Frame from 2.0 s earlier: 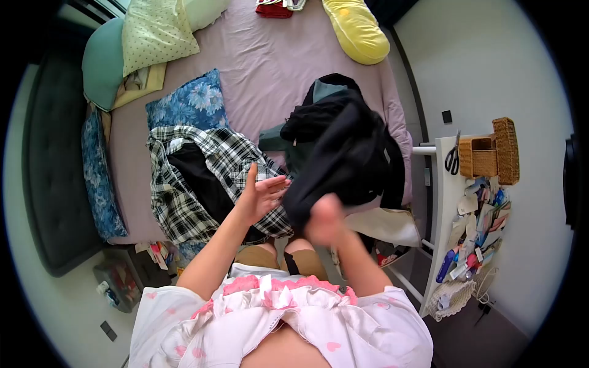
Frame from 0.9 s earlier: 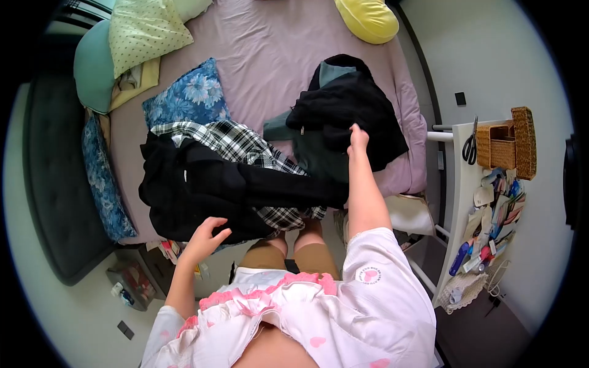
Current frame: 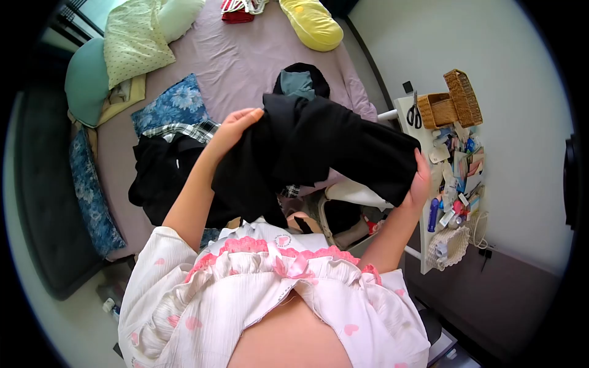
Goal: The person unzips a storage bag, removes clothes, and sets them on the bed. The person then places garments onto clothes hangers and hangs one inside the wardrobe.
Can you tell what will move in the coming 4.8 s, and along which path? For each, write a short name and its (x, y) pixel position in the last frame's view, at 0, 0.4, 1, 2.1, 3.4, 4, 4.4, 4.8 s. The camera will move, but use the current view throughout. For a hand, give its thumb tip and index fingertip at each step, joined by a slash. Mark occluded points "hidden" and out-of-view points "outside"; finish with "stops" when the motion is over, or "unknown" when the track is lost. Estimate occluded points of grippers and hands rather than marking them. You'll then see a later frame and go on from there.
black half-zip top: (313, 143) (375, 147) (372, 116) (301, 164) (291, 159) (289, 148) stops
left hand: (262, 115)/(272, 120) (351, 161)/(339, 148) (286, 36)/(299, 36) (235, 192)/(237, 197) (233, 234)/(227, 235) (306, 184)/(301, 183) (296, 196)/(286, 193) (293, 193)/(287, 198)
right hand: (417, 149)/(410, 139) (431, 127)/(420, 114) (483, 141)/(484, 134) (359, 207)/(358, 203) (332, 160)/(331, 165) (305, 166)/(307, 166) (307, 161)/(310, 161) (312, 146)/(315, 147)

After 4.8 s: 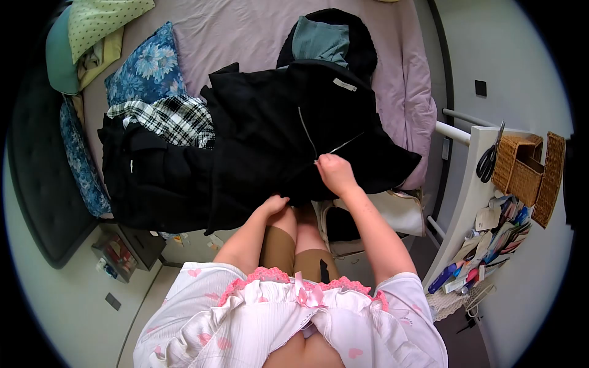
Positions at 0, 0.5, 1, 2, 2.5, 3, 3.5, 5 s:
black half-zip top: (293, 140) (294, 141) (315, 149) (278, 233) (282, 289) (223, 292) (263, 315) (263, 315)
green collared shirt: (320, 42) (320, 42) (320, 42) (303, 108) (457, 332) outside outside outside
left hand: (287, 198)/(281, 198) (289, 197)/(280, 200) (329, 93)/(311, 72) (225, 285)/(228, 277) (260, 322)/(273, 319) (201, 313)/(221, 311) (285, 346)/(284, 342) outside
right hand: (319, 162)/(323, 164) (343, 127)/(350, 128) (367, 110)/(377, 106) (314, 147)/(313, 145) (442, 342)/(457, 333) outside outside outside

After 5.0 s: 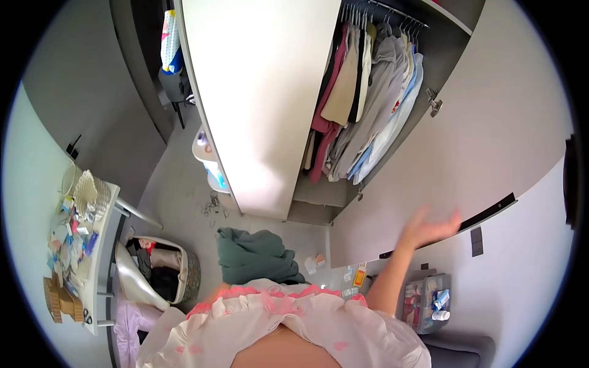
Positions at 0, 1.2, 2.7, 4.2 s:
green collared shirt: (256, 258) (220, 260) (260, 239) (260, 230)
left hand: (253, 253)/(253, 240) (225, 240)/(224, 231) (253, 233)/(249, 219) (245, 220)/(244, 203)
right hand: (432, 201)/(453, 202) (216, 237)/(212, 219) (361, 68)/(366, 59) (297, 170)/(285, 176)

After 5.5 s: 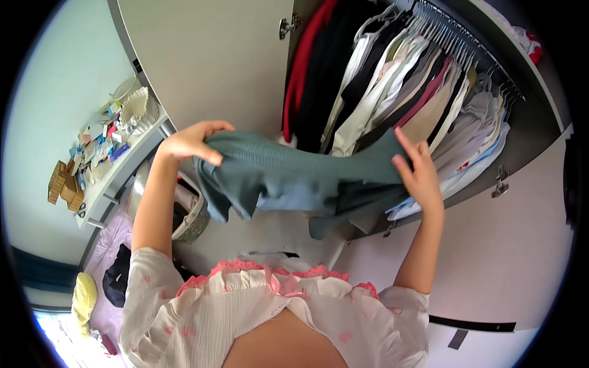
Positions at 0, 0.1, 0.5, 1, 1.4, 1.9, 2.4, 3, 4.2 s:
green collared shirt: (299, 179) (297, 174) (327, 199) (325, 194) (237, 218) (193, 316) outside (150, 341) outside
left hand: (222, 163)/(238, 134) (209, 166)/(227, 123) (233, 195)/(238, 174) (245, 174)/(243, 173) (168, 226)/(183, 223) (188, 339)/(201, 333) outside (163, 358)/(168, 352) outside
right hand: (398, 161)/(398, 134) (391, 177)/(395, 151) (411, 176)/(415, 171) (401, 155)/(404, 157) (309, 179)/(311, 174) (214, 271)/(215, 265) (183, 353)/(184, 342) (129, 312)/(130, 300) (76, 333)/(75, 328)

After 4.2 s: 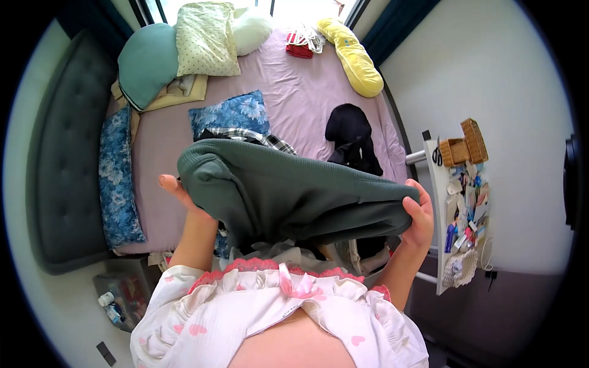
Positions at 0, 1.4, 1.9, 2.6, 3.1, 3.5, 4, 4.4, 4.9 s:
green collared shirt: (290, 195) (284, 131) (290, 149) (300, 142) (326, 150) (351, 151) (328, 171) (314, 190) (274, 176)
gray clothes hanger: hidden (310, 39) (328, 70) (352, 98) (401, 111) (408, 118) (439, 124) (371, 154) (288, 125)
left hand: (158, 179)/(204, 161) (254, 106)/(250, 112) (256, 105)/(250, 111) (286, 90)/(284, 104) (317, 90)/(317, 103) (342, 95)/(330, 114) (371, 180)/(355, 155) (292, 216)/(279, 200) (242, 172)/(235, 169)
right hand: (404, 197)/(407, 197) (320, 47)/(321, 51) (351, 82)/(347, 81) (403, 124)/(396, 132) (423, 145)/(416, 152) (407, 133)/(399, 141) (325, 153)/(318, 122) (329, 143)/(324, 140) (316, 138)/(316, 131)

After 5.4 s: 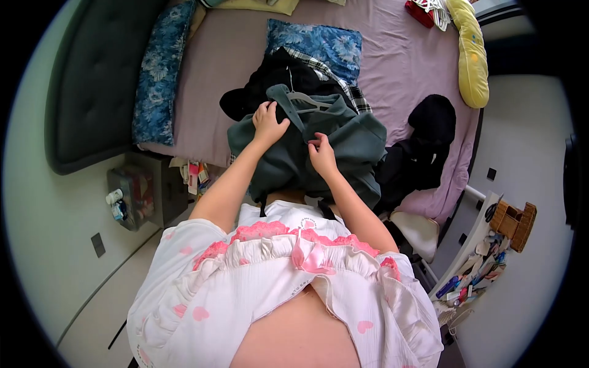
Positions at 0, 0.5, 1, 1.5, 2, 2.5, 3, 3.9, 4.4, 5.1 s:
left hand: (288, 117)/(272, 101) (277, 101)/(276, 106) (304, 133)/(297, 128) (288, 107)/(289, 113) (291, 91)/(291, 91) (306, 124)/(309, 120) (310, 128)/(307, 125) (305, 127)/(306, 126) (305, 125)/(306, 125) (303, 122)/(303, 126)
right hand: (311, 145)/(317, 133) (309, 149)/(313, 142) (311, 141)/(315, 139) (305, 134)/(312, 131) (323, 102)/(322, 103) (320, 127)/(319, 119) (317, 127)/(318, 127) (311, 132)/(312, 128) (306, 131)/(309, 130) (310, 128)/(304, 132)

